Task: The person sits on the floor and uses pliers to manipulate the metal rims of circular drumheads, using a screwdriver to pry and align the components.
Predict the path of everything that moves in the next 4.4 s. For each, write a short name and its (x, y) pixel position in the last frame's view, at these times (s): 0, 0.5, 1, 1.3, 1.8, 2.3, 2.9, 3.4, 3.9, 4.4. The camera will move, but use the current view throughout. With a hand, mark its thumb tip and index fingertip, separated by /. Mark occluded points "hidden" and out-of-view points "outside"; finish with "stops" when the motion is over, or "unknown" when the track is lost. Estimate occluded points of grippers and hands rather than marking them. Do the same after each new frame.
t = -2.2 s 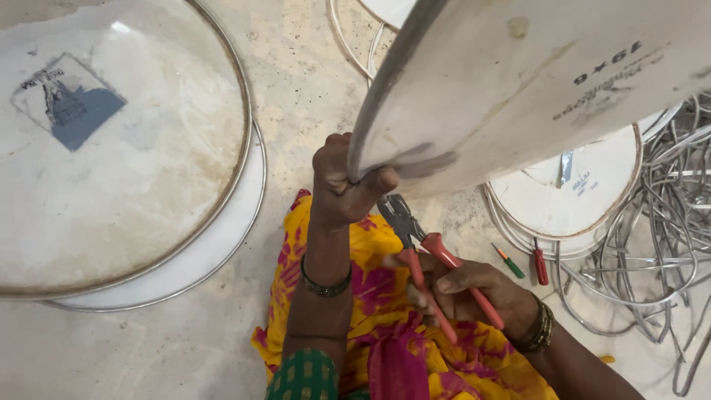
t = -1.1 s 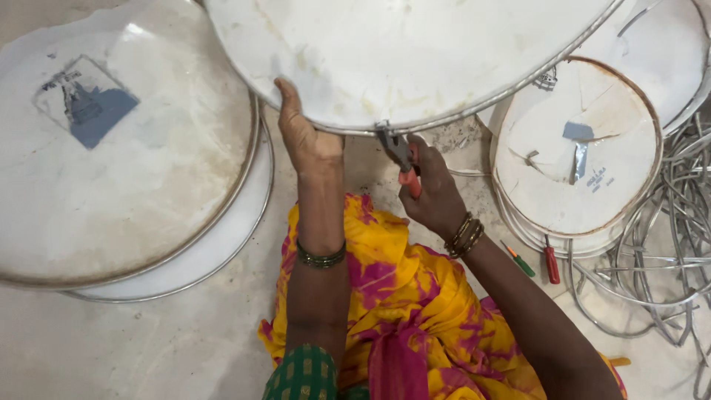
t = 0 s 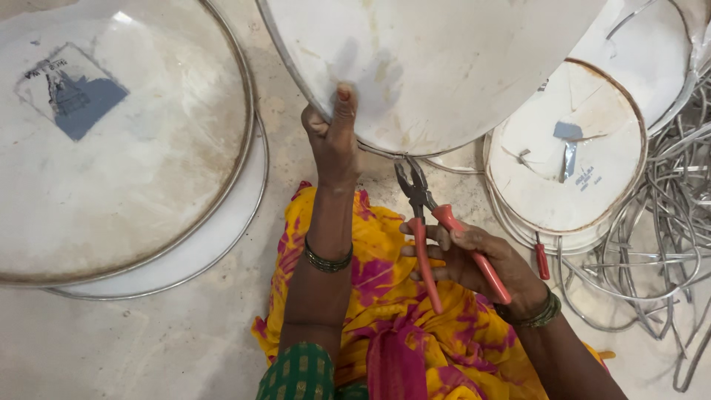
large translucent drumhead with metal rim: (428, 50) (449, 53) (451, 53) (459, 57) (485, 59) (488, 65) (441, 56) (382, 56) (398, 46) (412, 73)
red-handled combination pliers: (433, 222) (431, 223) (434, 225) (436, 228) (441, 229) (439, 226) (430, 210) (431, 187) (480, 160) (520, 186)
left hand: (347, 90)/(348, 123) (368, 103)/(364, 134) (379, 115)/(377, 141) (374, 123)/(373, 145) (370, 122)/(371, 144) (361, 94)/(360, 116) (328, 74)/(334, 111) (307, 79)/(312, 84) (337, 86)/(358, 84) (322, 90)/(357, 75)
right hand: (461, 231)/(444, 247) (461, 230)/(447, 251) (456, 227)/(424, 232) (443, 235)/(420, 234) (435, 251)/(412, 240) (432, 246)/(413, 228) (428, 224)/(425, 201) (435, 199)/(435, 180) (484, 175)/(493, 155) (513, 193)/(532, 155)

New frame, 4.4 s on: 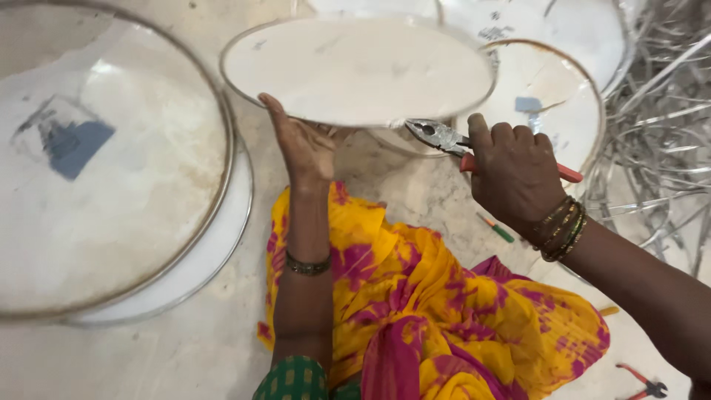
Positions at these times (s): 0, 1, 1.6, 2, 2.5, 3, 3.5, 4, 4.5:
large translucent drumhead with metal rim: (358, 71) (353, 92) (431, 94) (444, 94) (458, 99) (505, 155) (515, 160) (504, 135) (518, 156)
red-handled combination pliers: (472, 153) (438, 223) (418, 227) (416, 226) (413, 226) (412, 226) (411, 226) (409, 226) (399, 232)
left hand: (277, 100)/(310, 82) (287, 106)/(302, 112) (298, 122)/(314, 149) (322, 134)/(334, 158) (337, 146)/(348, 166) (374, 163)/(379, 160) (393, 164)/(401, 158) (365, 153)/(378, 159) (370, 150)/(373, 166)
right hand: (468, 162)/(477, 123) (443, 229)/(422, 221) (429, 227)/(409, 229) (432, 219)/(423, 235) (430, 215)/(434, 237) (431, 211)/(429, 232) (420, 207)/(418, 229) (416, 212)/(408, 233) (409, 232)/(370, 239)

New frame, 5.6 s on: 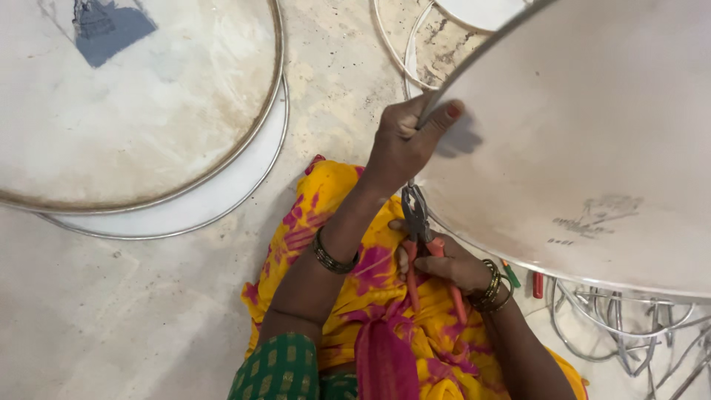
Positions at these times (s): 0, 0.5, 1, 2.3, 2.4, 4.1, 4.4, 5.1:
large translucent drumhead with metal rim: (600, 144) (591, 119) (640, 139) (571, 198) (567, 201) hidden hidden hidden
red-handled combination pliers: (423, 244) (432, 235) (453, 240) (537, 284) (527, 281) (551, 269) (558, 261) (532, 248)
left hand: (457, 108)/(453, 132) (463, 61)/(455, 95) (541, 38)/(537, 50) unknown
right hand: (419, 267)/(393, 226) (424, 248)/(410, 208) (443, 257)/(427, 209) (547, 307)/(521, 270) (530, 302)/(512, 263) (557, 275)/(537, 248) (560, 264)/(549, 239) (540, 252)/(523, 223)

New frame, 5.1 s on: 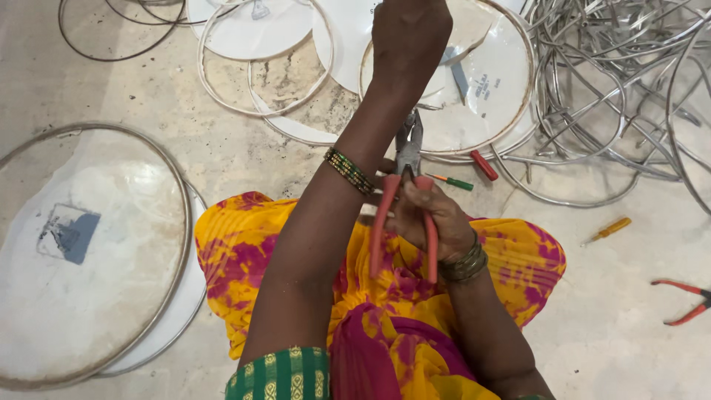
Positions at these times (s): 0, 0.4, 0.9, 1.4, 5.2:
red-handled combination pliers: (407, 186) (406, 182) (408, 178) (382, 227) (380, 222)
right hand: (411, 185)/(386, 173) (417, 183)/(383, 172) (418, 181)/(392, 176) (384, 234)/(350, 219) (420, 207)/(424, 202)

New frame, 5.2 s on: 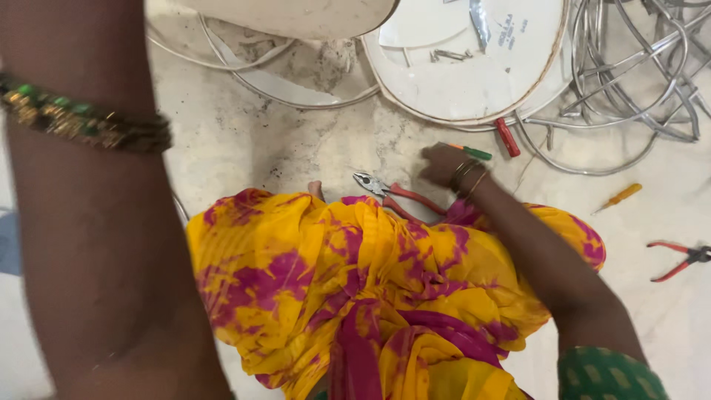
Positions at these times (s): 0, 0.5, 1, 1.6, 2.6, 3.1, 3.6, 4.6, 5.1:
large translucent drumhead with metal rim: hidden hidden (237, 15) (294, 117) (307, 115) (329, 81) (330, 82) (301, 92) (289, 94)
green and orange screwdriver: (471, 152) (463, 157) (461, 73) (462, 186) (551, 133) (565, 144) (576, 124) outside outside
right hand: (417, 171)/(420, 165) (470, 156)/(471, 155) (446, 91)/(451, 94) (419, 183)/(426, 146) (514, 140)/(509, 116) (529, 152)/(521, 117) (544, 140)/(544, 123) outside outside

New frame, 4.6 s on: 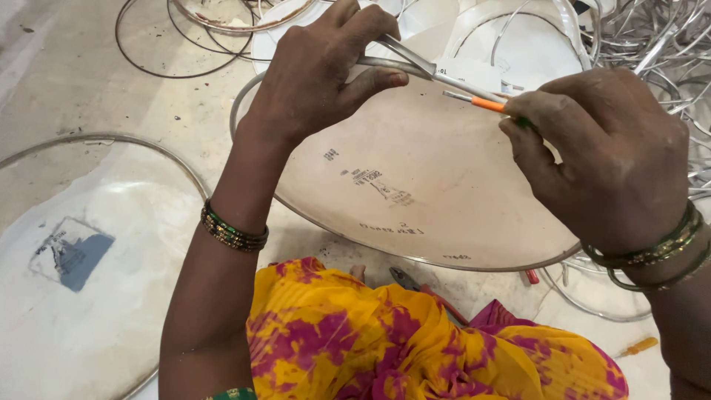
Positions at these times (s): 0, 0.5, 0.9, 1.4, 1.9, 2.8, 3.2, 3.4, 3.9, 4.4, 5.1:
large translucent drumhead with metal rim: (417, 167) (409, 167) (411, 165) (420, 180) (420, 180) (431, 233) (424, 197) (419, 184) (416, 183) (412, 179) (419, 219)
green and orange screwdriver: (502, 108) (492, 102) (489, 101) (503, 116) (503, 118) (459, 165) (485, 109) (504, 94) (476, 105) (470, 96) (425, 142)
left hand: (409, 82)/(384, 37) (410, 81)/(387, 39) (414, 81)/(391, 36) (412, 146)/(397, 63) (415, 141)/(398, 66) (410, 176)/(385, 116) (399, 140)/(371, 86) (399, 107)/(360, 74) (401, 103)/(357, 74) (399, 98)/(357, 72) (387, 156)/(345, 117)
right hand: (509, 120)/(522, 111) (501, 114)/(505, 120) (496, 114)/(503, 110) (513, 133)/(507, 112) (508, 135)/(515, 118) (476, 161)/(447, 180) (497, 125)/(481, 108) (509, 110)/(507, 83) (483, 116)/(475, 95) (481, 110)/(476, 86) (446, 144)/(459, 175)

